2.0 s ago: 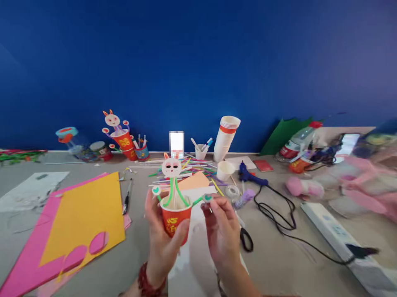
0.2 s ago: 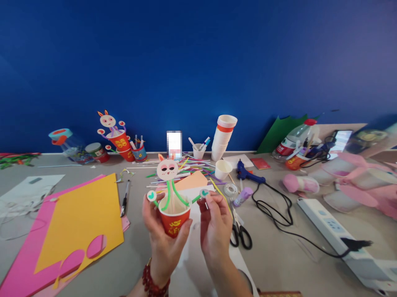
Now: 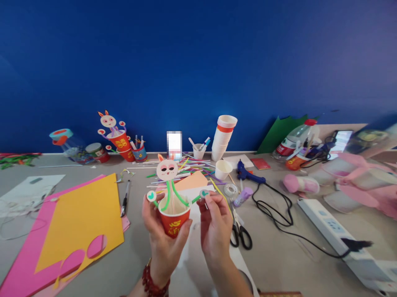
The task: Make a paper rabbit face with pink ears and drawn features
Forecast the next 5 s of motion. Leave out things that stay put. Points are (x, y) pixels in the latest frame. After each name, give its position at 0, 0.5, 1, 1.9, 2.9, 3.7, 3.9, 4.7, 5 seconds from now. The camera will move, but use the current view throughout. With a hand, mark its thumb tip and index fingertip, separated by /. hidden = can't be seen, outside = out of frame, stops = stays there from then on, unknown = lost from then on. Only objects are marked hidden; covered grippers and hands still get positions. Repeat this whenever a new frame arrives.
red paper cup rabbit puppet with green arms: (175, 217) (175, 217) (176, 219) (176, 221) (177, 221) (176, 218) (179, 213) (183, 211) (181, 210)
left hand: (188, 219)/(148, 196) (187, 219)/(149, 196) (188, 220)/(150, 196) (190, 221)/(151, 199) (189, 221)/(151, 199) (187, 219)/(149, 196) (187, 217)/(155, 192) (188, 215)/(180, 196) (186, 213)/(176, 194)
right hand: (207, 197)/(210, 203) (203, 196)/(207, 196) (204, 196)/(206, 199) (206, 195)/(206, 198) (204, 197)/(206, 200) (195, 203)/(195, 200) (198, 203)/(199, 201) (201, 204)/(203, 204) (196, 199)/(198, 197)

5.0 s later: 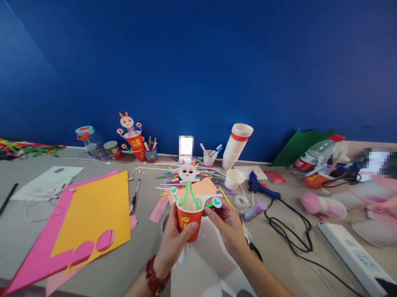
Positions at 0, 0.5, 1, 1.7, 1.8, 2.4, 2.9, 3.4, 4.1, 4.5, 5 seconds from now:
red paper cup rabbit puppet with green arms: (189, 216) (192, 218) (192, 219) (178, 210) (177, 211) (178, 214) (181, 216) (181, 218) (185, 221) (191, 224) (211, 245)
left hand: (193, 220)/(184, 199) (198, 222)/(188, 201) (200, 227)/(184, 199) (179, 211)/(171, 197) (181, 212)/(173, 197) (184, 216)/(175, 200) (187, 220)/(180, 202) (187, 221)/(179, 201) (190, 228)/(182, 205) (193, 239)/(187, 210) (211, 271)/(214, 224)
right hand: (205, 207)/(207, 206) (209, 209)/(209, 205) (209, 210)/(209, 208) (186, 238)/(190, 233) (185, 239)/(191, 239) (182, 242)/(184, 252) (181, 245)/(181, 252) (180, 246)/(180, 254) (180, 246)/(180, 252) (187, 253)/(185, 247) (228, 225)/(220, 215)

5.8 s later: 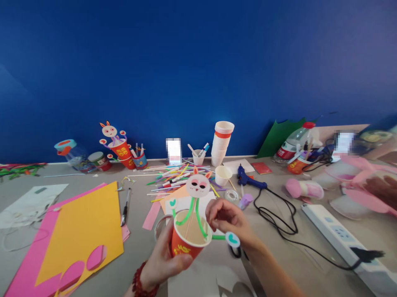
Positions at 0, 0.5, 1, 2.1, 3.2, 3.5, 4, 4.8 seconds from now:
left hand: (189, 256)/(189, 216) (185, 256)/(182, 214) (185, 252)/(183, 214) (168, 216)/(170, 208) (193, 245)/(192, 213) (194, 245)/(192, 215) (191, 242)/(185, 213) (192, 243)/(188, 215)
right hand: (212, 223)/(213, 220) (206, 239)/(208, 233) (207, 240)/(209, 233) (192, 245)/(191, 209) (212, 211)/(206, 200) (203, 219)/(203, 211) (204, 215)/(203, 208) (207, 212)/(205, 209)

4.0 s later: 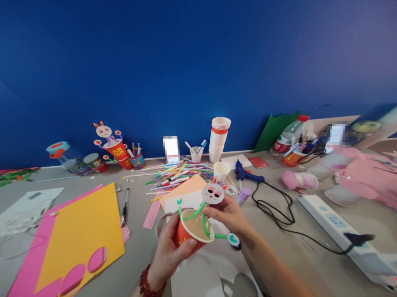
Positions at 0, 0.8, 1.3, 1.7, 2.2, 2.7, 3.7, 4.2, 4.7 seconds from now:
left hand: (192, 238)/(185, 210) (193, 239)/(187, 212) (191, 236)/(185, 209) (194, 240)/(188, 211) (192, 236)/(185, 209) (191, 234)/(184, 208) (194, 237)/(186, 209) (195, 241)/(187, 209) (200, 253)/(191, 210)
right hand: (203, 211)/(203, 204) (206, 208)/(204, 205) (206, 208)/(204, 205) (204, 208)/(203, 204) (204, 209)/(202, 205) (201, 213)/(198, 208) (197, 223)/(201, 221) (199, 225)/(202, 222) (212, 219)/(200, 208)

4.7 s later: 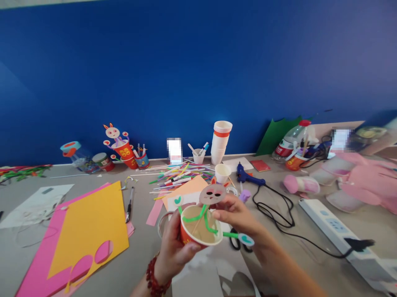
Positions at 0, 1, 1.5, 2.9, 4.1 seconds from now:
red paper cup rabbit puppet with green arms: (200, 228) (195, 220) (195, 220) (187, 211) (118, 158)
left hand: (199, 244)/(192, 206) (190, 230)/(185, 204) (190, 227)/(187, 202) (183, 218)/(178, 195) (124, 160)/(117, 154)
right hand: (211, 214)/(201, 205) (202, 215)/(203, 208) (202, 219)/(208, 212) (197, 231)/(196, 219) (193, 218)/(191, 217)

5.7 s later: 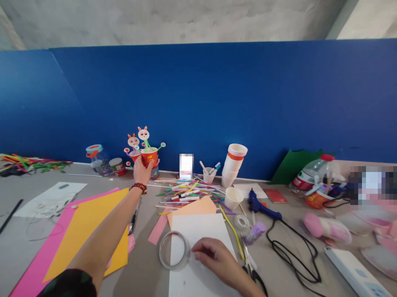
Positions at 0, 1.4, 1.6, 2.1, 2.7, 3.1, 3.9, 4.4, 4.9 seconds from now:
large thin tape roll: (174, 250) (174, 250) (174, 250) (174, 250) (158, 234) (141, 218) stops
left hand: (153, 161)/(145, 155) (152, 164)/(141, 158) (152, 165)/(140, 159) (170, 204)/(171, 199) (164, 237)/(170, 217) (179, 227)/(177, 211) (183, 210)/(189, 205) (186, 220)/(194, 209) (182, 219)/(193, 210)

